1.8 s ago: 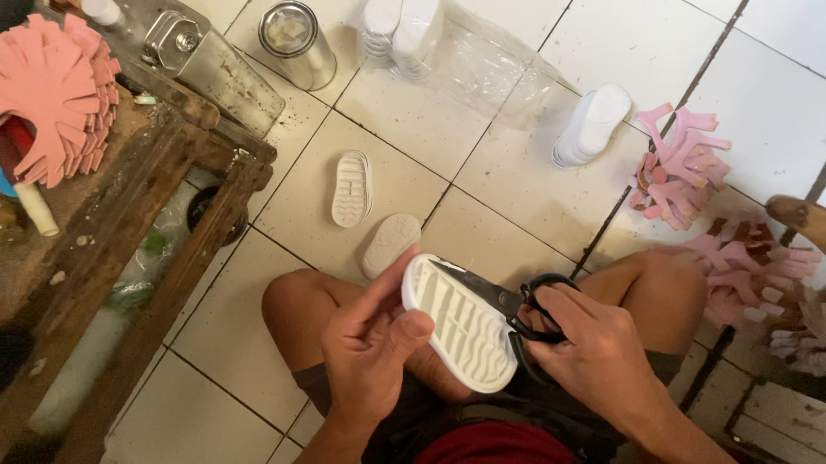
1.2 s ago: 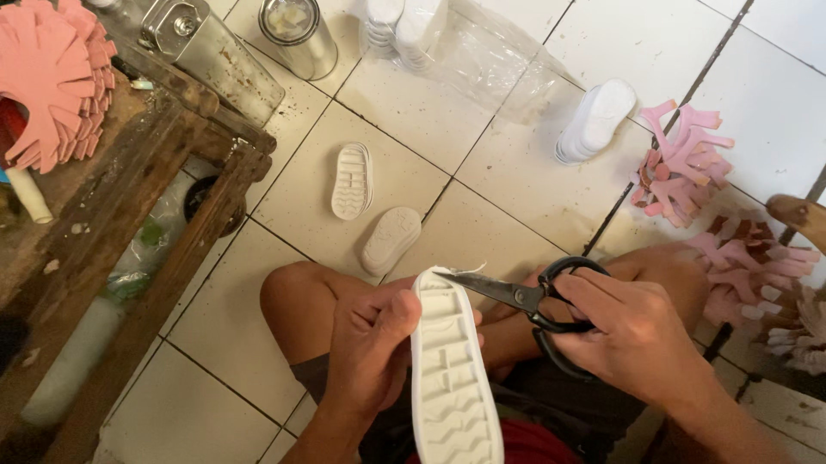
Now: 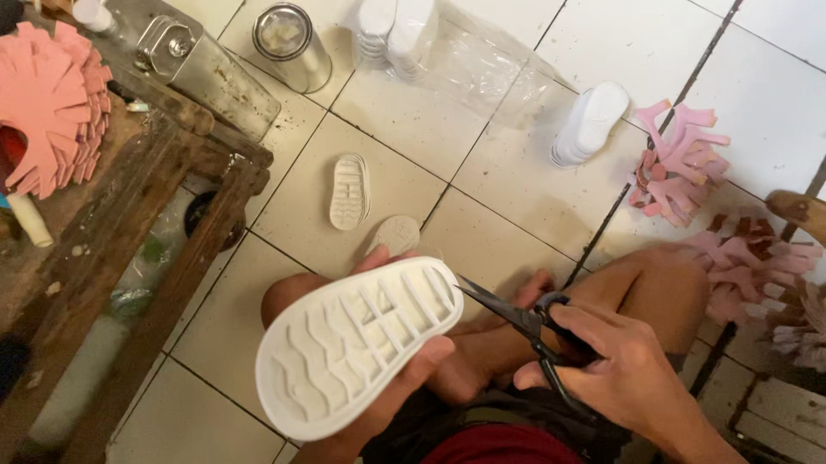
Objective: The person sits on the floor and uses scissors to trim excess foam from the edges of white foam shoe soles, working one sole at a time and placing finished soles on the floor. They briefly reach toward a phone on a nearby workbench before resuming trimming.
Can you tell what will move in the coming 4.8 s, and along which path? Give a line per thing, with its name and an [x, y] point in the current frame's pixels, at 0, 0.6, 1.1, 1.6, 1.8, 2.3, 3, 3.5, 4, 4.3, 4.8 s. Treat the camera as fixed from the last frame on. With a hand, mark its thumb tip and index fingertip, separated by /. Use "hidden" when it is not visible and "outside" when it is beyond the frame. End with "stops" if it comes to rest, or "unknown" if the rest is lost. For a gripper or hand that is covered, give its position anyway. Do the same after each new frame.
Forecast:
black scissors: [528, 322] [522, 323] [551, 300] [519, 260] [480, 206] [492, 289] [523, 320] [506, 317] [496, 311] [499, 311] [517, 321]
white foam shoe sole: [357, 343] [419, 315] [434, 300] [465, 259] [432, 168] [430, 156] stops
white foam shoe sole: [392, 240] [392, 240] [392, 240] [392, 240] [392, 240] [417, 238] [410, 279] [439, 302] [446, 324] [453, 348] [457, 388]
left hand: [442, 335]/[420, 279] [461, 372]/[437, 288] [459, 347]/[464, 295] [402, 245]/[391, 227] [378, 194]/[344, 172] [412, 222]/[395, 206] [347, 270]/[348, 210] [405, 304]/[393, 236] [411, 323]/[394, 254] [418, 334]/[408, 270] [408, 341]/[436, 293]
right hand: [525, 376]/[553, 309] [520, 367]/[554, 328] [530, 325]/[531, 303] [496, 268]/[497, 276] [455, 200]/[451, 214] [470, 296]/[470, 300] [518, 373]/[547, 311] [522, 348]/[530, 313] [510, 342]/[526, 306] [512, 342]/[530, 312] [517, 346]/[545, 318]

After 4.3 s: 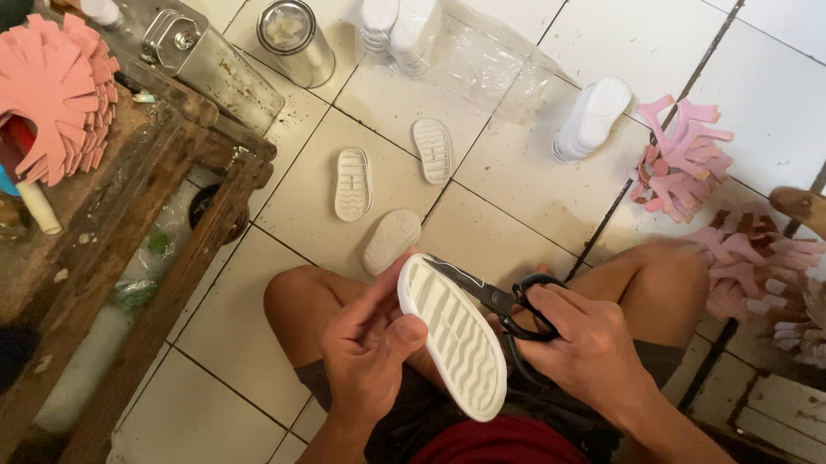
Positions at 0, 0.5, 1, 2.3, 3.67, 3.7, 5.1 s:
black scissors: [498, 302] [516, 311] [546, 308] [519, 319] [525, 274] [522, 268] [527, 329]
white foam shoe sole: [452, 336] [456, 375] [447, 320] [450, 382] [415, 366] [416, 365] [378, 296]
left hand: [417, 320]/[409, 260] [407, 327]/[436, 282] [445, 367]/[434, 286] [404, 315]/[441, 293] [455, 310]/[471, 294] [461, 317]/[470, 288] [436, 349]/[379, 256]
right hand: [511, 332]/[529, 302] [515, 336]/[543, 308] [532, 347]/[548, 309] [515, 358]/[546, 311] [500, 328]/[493, 315] [497, 321]/[490, 315] [521, 374]/[548, 327]

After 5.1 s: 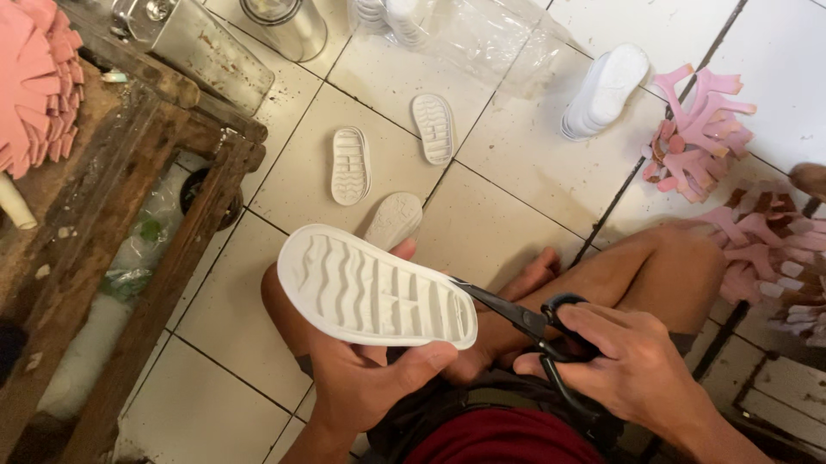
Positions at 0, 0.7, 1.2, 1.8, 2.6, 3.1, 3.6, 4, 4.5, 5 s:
black scissors: [533, 324] [503, 317] [542, 271] [530, 308] [534, 308] [537, 311] [533, 315] [546, 293] [545, 290] [540, 269]
white foam shoe sole: [376, 291] [434, 345] [480, 311] [472, 323] [452, 375] [434, 381] [389, 380] [440, 348] [444, 347] [446, 370]
left hand: [437, 349]/[376, 250] [450, 433]/[469, 350] [439, 323]/[440, 230] [438, 322]/[428, 248] [417, 314]/[459, 283] [425, 306]/[463, 354] [419, 279]/[480, 328] [389, 267]/[467, 281] [393, 261]/[477, 280] [450, 268]/[513, 307]
right hand: [526, 370]/[556, 321] [523, 354]/[539, 314] [541, 338]/[519, 335] [546, 344]/[560, 301] [532, 346]/[562, 299] [538, 351]/[568, 299] [543, 356]/[560, 302] [541, 326]/[585, 285] [543, 318]/[583, 282] [520, 318]/[513, 307]

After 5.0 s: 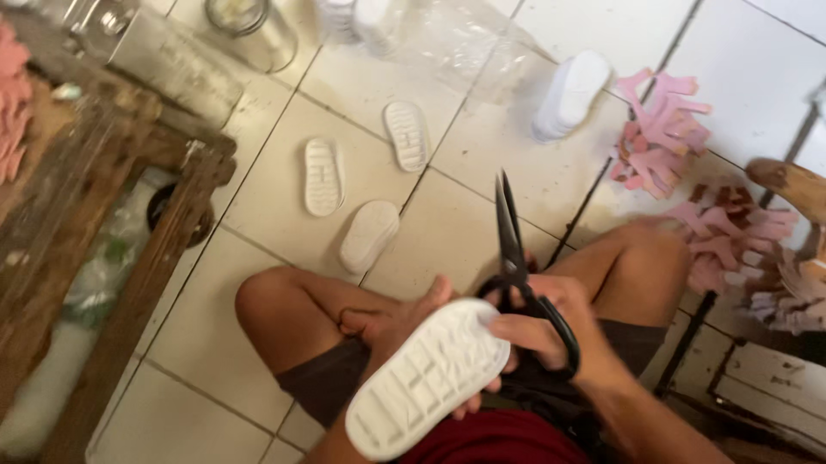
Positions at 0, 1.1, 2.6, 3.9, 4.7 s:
black scissors: [515, 271] [501, 321] [502, 312] [509, 304] [444, 234]
white foam shoe sole: [427, 378] [353, 362] [369, 324] [445, 285] [400, 137]
left hand: [426, 275]/[490, 310] [428, 377]/[357, 277] [420, 366]/[385, 279] [443, 274]/[467, 274] [397, 222]/[376, 193]
right hand: [499, 320]/[491, 310] [499, 370]/[526, 312] [502, 353]/[532, 302] [490, 342]/[484, 330] [416, 232]/[418, 239]

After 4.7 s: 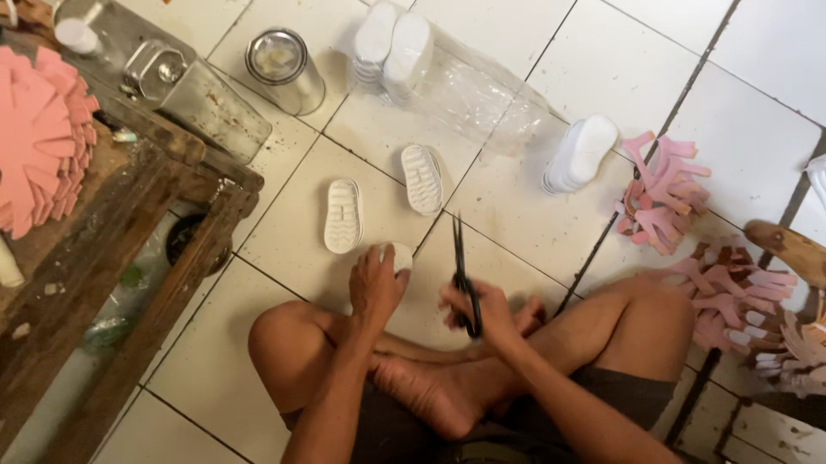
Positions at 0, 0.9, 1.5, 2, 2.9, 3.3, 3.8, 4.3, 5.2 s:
black scissors: [462, 281] [511, 349] [503, 334] [507, 332] [522, 342] [527, 336] [535, 326] [528, 359] [526, 358]
white foam shoe sole: [388, 266] [431, 337] [460, 374] [455, 405] [404, 438] [451, 405] [450, 415] [378, 355] [399, 355]
left hand: [413, 264]/[394, 235] [381, 335]/[377, 261] [417, 352]/[420, 293] [413, 354]/[449, 328] [430, 323]/[486, 372] [401, 321]/[462, 312] [449, 318]/[508, 352] [440, 394]/[395, 292] [444, 407]/[406, 307]
right hand: [436, 278]/[435, 284] [506, 394]/[530, 366] [514, 364]/[528, 337] [503, 366]/[536, 340] [530, 383]/[552, 340] [525, 362]/[555, 326] [516, 376]/[511, 355] [518, 411]/[530, 350] [522, 407]/[553, 355]

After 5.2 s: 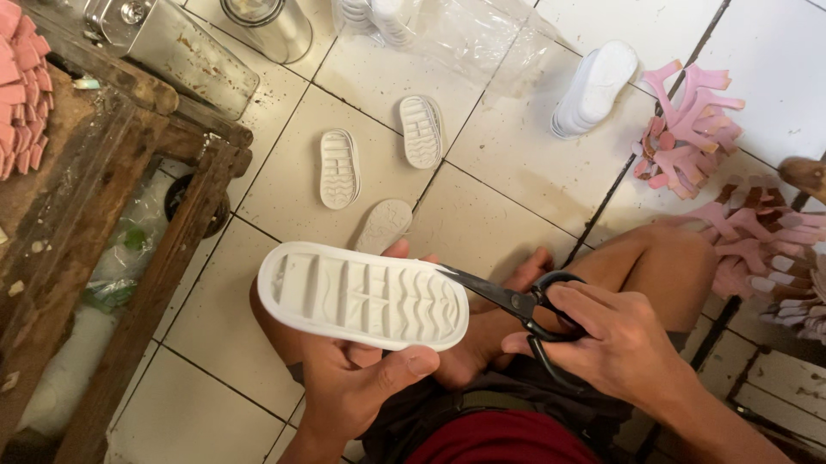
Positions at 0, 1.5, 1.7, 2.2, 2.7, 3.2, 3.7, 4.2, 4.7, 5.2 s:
black scissors: [521, 305] [536, 314] [522, 306] [504, 305] [495, 295] [510, 295] [518, 299] [514, 295] [518, 275] [518, 309]
white foam shoe sole: [364, 298] [411, 276] [425, 285] [444, 305] [447, 325] [430, 378] [444, 370] [424, 381] [415, 361] [330, 315]
left hand: [425, 353]/[387, 254] [361, 264]/[350, 192] [399, 287]/[364, 205] [416, 315]/[390, 238] [414, 325]/[398, 255] [389, 307]/[437, 288] [392, 309]/[440, 276] [399, 293]/[443, 322] [453, 289]/[491, 296] [412, 309]/[359, 241]
right hand: [516, 354]/[550, 302] [527, 353]/[525, 314] [520, 355]/[545, 301] [515, 334]/[527, 302] [515, 321]/[521, 288] [536, 321]/[537, 278] [544, 323]/[547, 287] [542, 318]/[540, 277] [499, 328]/[502, 321] [505, 360]/[516, 305]

